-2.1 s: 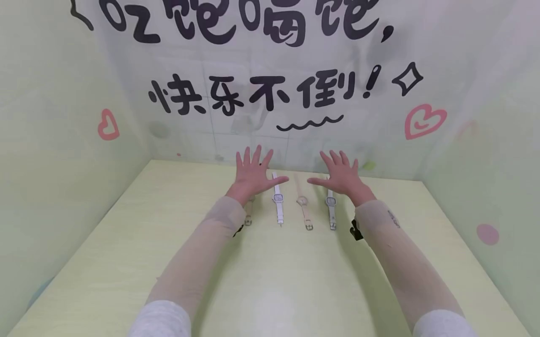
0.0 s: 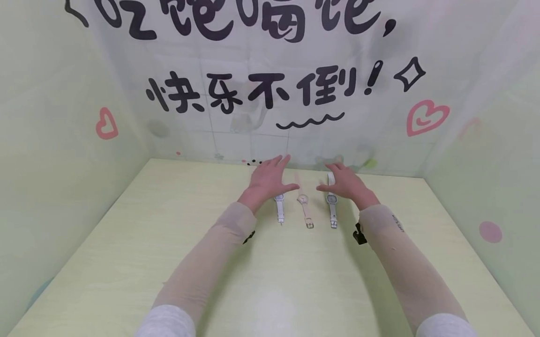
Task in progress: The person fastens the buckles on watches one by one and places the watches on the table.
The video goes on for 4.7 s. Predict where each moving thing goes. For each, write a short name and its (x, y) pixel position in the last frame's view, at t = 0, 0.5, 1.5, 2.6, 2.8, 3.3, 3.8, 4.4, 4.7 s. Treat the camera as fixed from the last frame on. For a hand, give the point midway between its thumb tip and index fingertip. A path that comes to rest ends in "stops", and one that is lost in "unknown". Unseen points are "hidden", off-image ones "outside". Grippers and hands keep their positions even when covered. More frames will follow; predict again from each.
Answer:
left hand: (287, 170) (296, 181) (316, 199) (322, 210) (322, 211) (325, 214) stops
right hand: (315, 176) (316, 179) (321, 180) (323, 186) stops

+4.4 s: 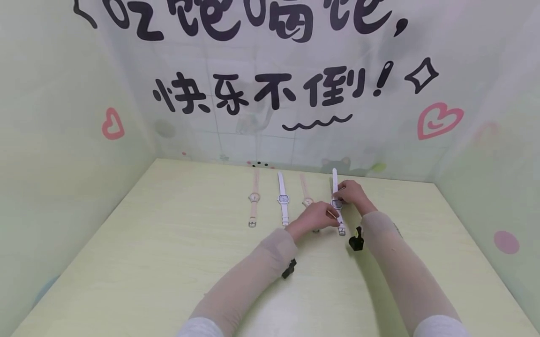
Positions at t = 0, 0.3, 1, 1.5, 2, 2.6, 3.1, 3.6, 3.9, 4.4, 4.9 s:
right hand: (328, 194) (328, 193) (332, 189) (332, 188) (334, 187) (334, 185) (334, 184) stops

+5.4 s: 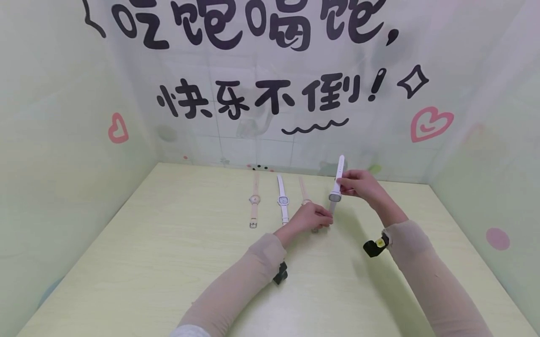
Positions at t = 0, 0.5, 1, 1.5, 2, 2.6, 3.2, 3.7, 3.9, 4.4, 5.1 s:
white strap wristwatch: (335, 198) (334, 197) (333, 196) (331, 197) (329, 196) (328, 196) (325, 197) (324, 199) (323, 199) (320, 200) (317, 198)
left hand: (325, 219) (325, 219) (324, 218) (323, 218) (322, 218) (320, 209) (313, 197) (305, 191) (301, 188) (298, 186) (295, 184)
right hand: (329, 181) (329, 180) (327, 179) (326, 179) (325, 179) (323, 179) (322, 182) (319, 185) (318, 185) (319, 184) (323, 179)

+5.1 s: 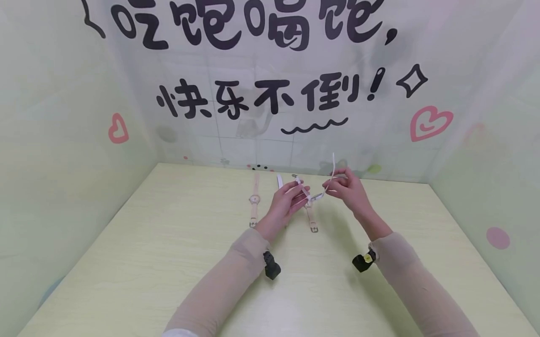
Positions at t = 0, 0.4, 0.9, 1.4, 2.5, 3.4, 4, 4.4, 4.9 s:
left hand: (295, 184) (294, 183) (289, 179) (288, 179) (284, 175) stops
right hand: (322, 179) (321, 179) (319, 182) (319, 182) (314, 184) (309, 186) stops

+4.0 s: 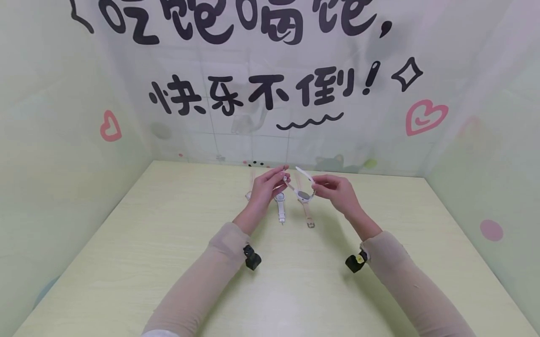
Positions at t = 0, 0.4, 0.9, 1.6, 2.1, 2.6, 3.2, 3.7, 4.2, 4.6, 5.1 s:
left hand: (278, 170) (279, 171) (279, 172) (281, 173) (283, 174) (284, 175) (285, 178) (286, 179) (287, 179) stops
right hand: (305, 183) (305, 184) (303, 185) (303, 186) (303, 187) (301, 187) (301, 187) (301, 187) (301, 187) (300, 188) (297, 191)

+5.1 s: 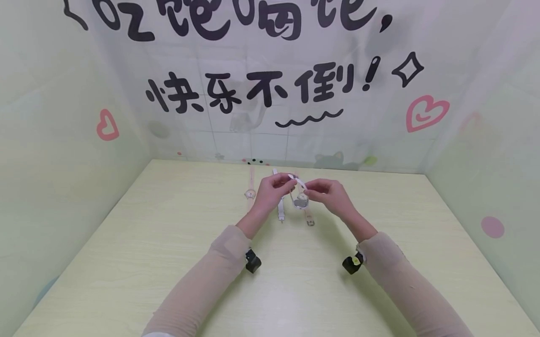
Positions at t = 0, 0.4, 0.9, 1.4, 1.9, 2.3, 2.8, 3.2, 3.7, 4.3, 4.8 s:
white strap wristwatch: (300, 202) (297, 202) (295, 202) (292, 202) stops
right hand: (296, 189) (300, 182) (293, 179) (293, 180) (296, 178) (298, 173) (295, 180) (299, 179) stops

